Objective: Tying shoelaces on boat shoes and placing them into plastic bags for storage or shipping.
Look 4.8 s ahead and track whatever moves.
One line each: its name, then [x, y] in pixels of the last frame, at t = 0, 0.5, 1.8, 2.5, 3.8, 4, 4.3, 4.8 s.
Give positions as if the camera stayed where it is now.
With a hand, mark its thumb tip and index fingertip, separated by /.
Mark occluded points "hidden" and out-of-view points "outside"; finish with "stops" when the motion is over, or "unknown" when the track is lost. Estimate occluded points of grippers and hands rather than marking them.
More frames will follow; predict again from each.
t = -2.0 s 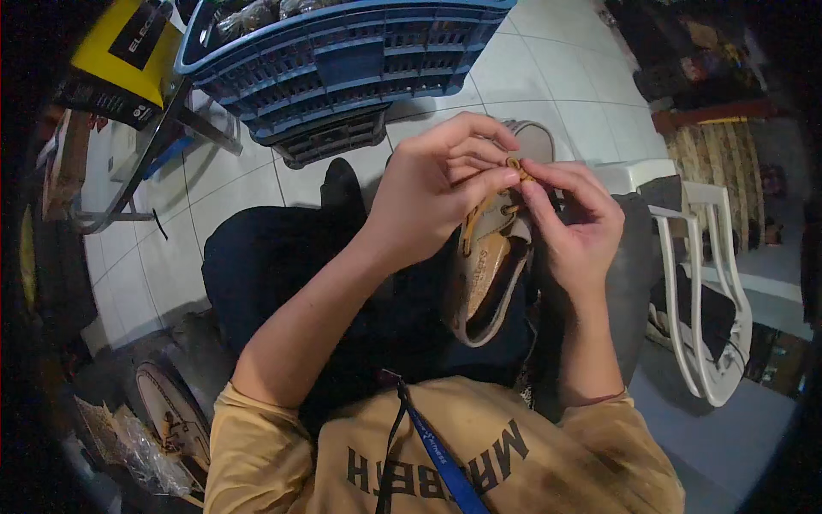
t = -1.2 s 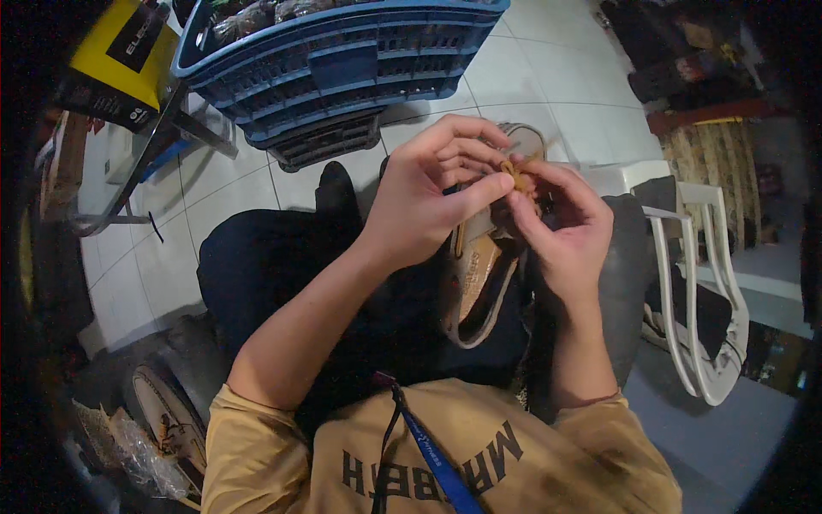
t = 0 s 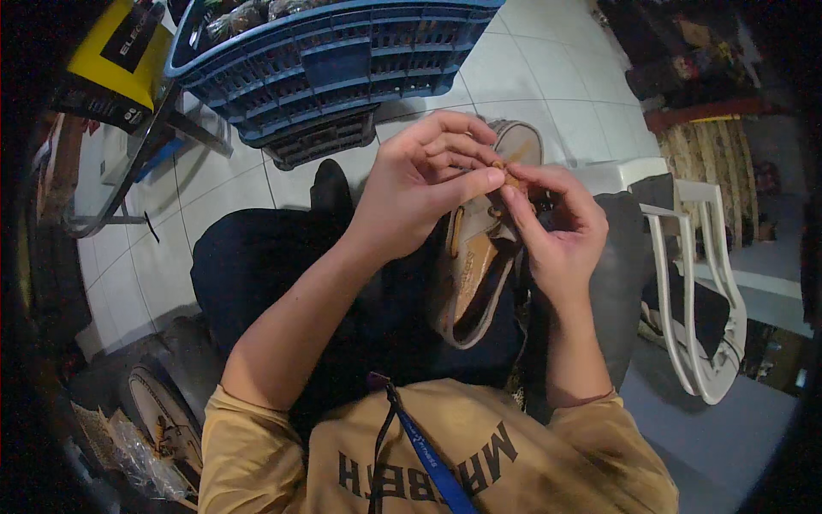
left hand: [495, 176]/[491, 138] [486, 173]/[493, 150] [500, 175]/[499, 170] [527, 178]/[522, 165] [515, 192]/[519, 178] [508, 186]/[517, 168] [511, 180]/[508, 137] [512, 191]/[514, 150]
right hand: [507, 190]/[517, 169] [495, 192]/[508, 155] [504, 181]/[519, 169] [531, 183]/[548, 177] [519, 196]/[533, 182] [515, 204]/[530, 182] [515, 204]/[531, 183] [542, 185]/[547, 165]

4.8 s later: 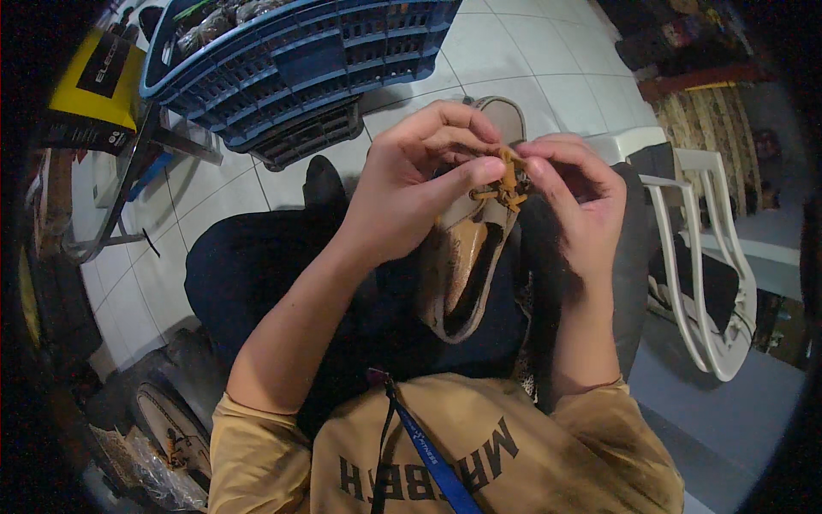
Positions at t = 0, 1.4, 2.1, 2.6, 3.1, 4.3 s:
tan boat shoe with orange laces: [473, 224] [466, 227] [467, 224] [467, 224] [473, 218] [505, 218]
left hand: [495, 171]/[494, 126] [492, 185]/[484, 166] [490, 183]/[484, 153] [490, 184]/[492, 156] [445, 136]/[444, 131] [522, 179]/[524, 153]
right hand: [529, 161]/[532, 140] [500, 170]/[506, 162] [505, 179]/[513, 168] [513, 173]/[515, 164] [520, 166]/[519, 130] [560, 141]/[553, 134]

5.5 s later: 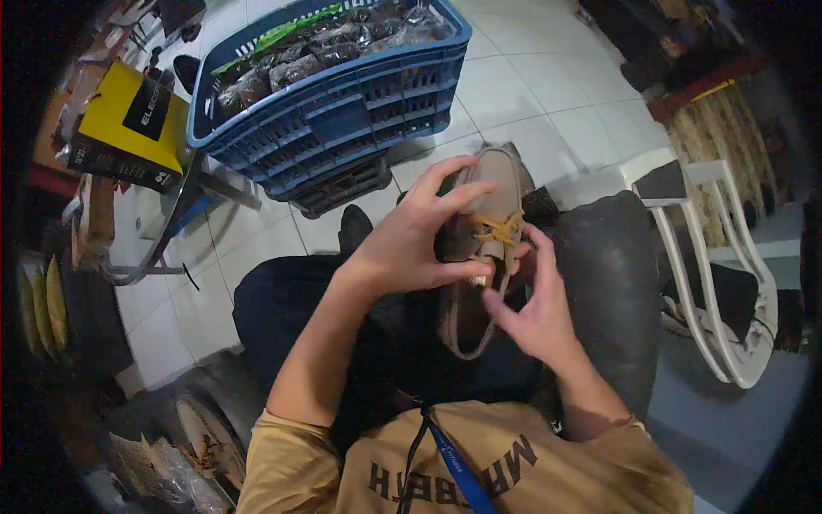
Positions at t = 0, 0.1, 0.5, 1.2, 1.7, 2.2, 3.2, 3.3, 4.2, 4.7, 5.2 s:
tan boat shoe with orange laces: [485, 247] [491, 242] [498, 273] [482, 265] [490, 275] stops
left hand: [484, 276]/[496, 182] [483, 272]/[484, 181] [472, 231]/[509, 215] [458, 70]/[453, 49] [488, 207]/[509, 158] [500, 217]/[553, 164] [494, 208]/[494, 193] [493, 208]/[494, 193] [500, 206]/[499, 203] stops
right hand: [487, 294]/[524, 223] [514, 276]/[530, 206] [529, 286]/[517, 222] [502, 238]/[502, 232] [504, 211]/[505, 197] [507, 210]/[514, 177] [514, 224]/[515, 201] [512, 226]/[513, 208] [507, 236]/[503, 221] [507, 228]/[503, 219] [500, 238]/[501, 229]

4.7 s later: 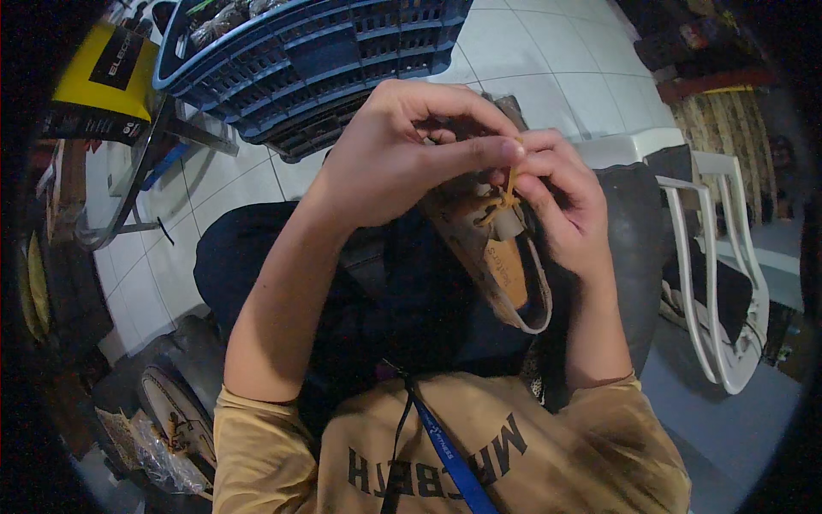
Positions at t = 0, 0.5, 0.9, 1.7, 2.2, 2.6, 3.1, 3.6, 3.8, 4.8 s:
left hand: [507, 153]/[509, 149] [503, 153]/[506, 146] [507, 158]/[513, 149] [499, 158]/[501, 144] [496, 154]/[500, 143] [495, 155]/[493, 140] [499, 156]/[498, 138] [488, 149]/[485, 135] [492, 153]/[490, 137] [492, 157]/[491, 133]
right hand: [514, 181]/[509, 170] [504, 191]/[506, 181] [507, 189]/[509, 181] [508, 184]/[509, 178] [507, 178]/[508, 165] [506, 187]/[509, 163] [539, 188]/[545, 140] [590, 157]/[583, 138] [517, 172]/[513, 164] [516, 190]/[513, 172]

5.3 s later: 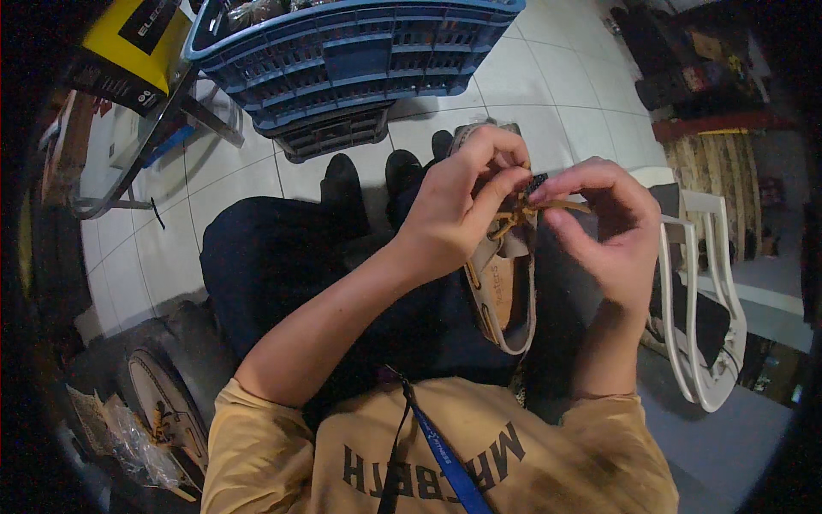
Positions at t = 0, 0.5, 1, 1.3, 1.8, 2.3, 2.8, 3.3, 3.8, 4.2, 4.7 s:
left hand: [517, 180]/[518, 158] [512, 173]/[511, 159] [514, 171]/[508, 155] [517, 174]/[513, 157] [374, 70]/[405, 84] [499, 205]/[491, 195] [512, 184]/[514, 166] [524, 185]/[524, 168] [507, 181]/[509, 169] [512, 180]/[515, 170] [517, 185]/[520, 171]
right hand: [543, 214]/[546, 183] [608, 212]/[593, 214] [519, 215]/[525, 200] [514, 210]/[525, 199] [518, 208]/[532, 203] [516, 209]/[531, 202] [517, 217]/[530, 206] [553, 195]/[550, 183] [534, 195]/[528, 184] [527, 211]/[527, 198] [518, 212]/[526, 206]

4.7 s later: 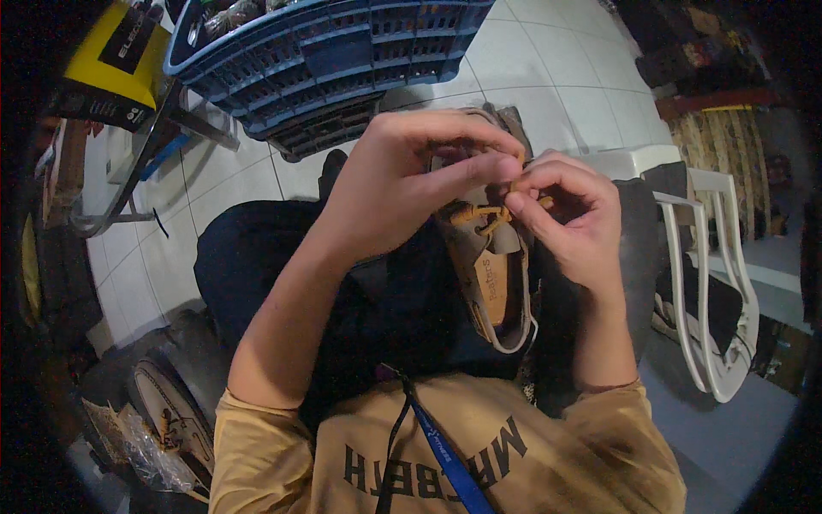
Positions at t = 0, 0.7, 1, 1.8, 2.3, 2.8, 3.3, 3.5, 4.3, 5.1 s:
tan boat shoe with orange laces: [488, 236] [487, 237] [488, 236] [489, 240] [497, 199] [490, 239] stops
left hand: [503, 171]/[507, 155] [509, 188]/[509, 178] [509, 188]/[511, 174] [506, 169]/[513, 156] [506, 165]/[512, 150] [508, 172]/[513, 152] [504, 169]/[507, 149] [504, 172]/[509, 155] [499, 169]/[507, 150] [502, 167]/[506, 145]
right hand: [509, 200]/[518, 193] [524, 204]/[524, 192] [526, 206]/[526, 193] [523, 206]/[526, 194] [474, 310]/[466, 283] [521, 194]/[526, 171] [512, 202]/[518, 178] [515, 201]/[518, 182] [520, 195]/[516, 184] [536, 205]/[543, 178]

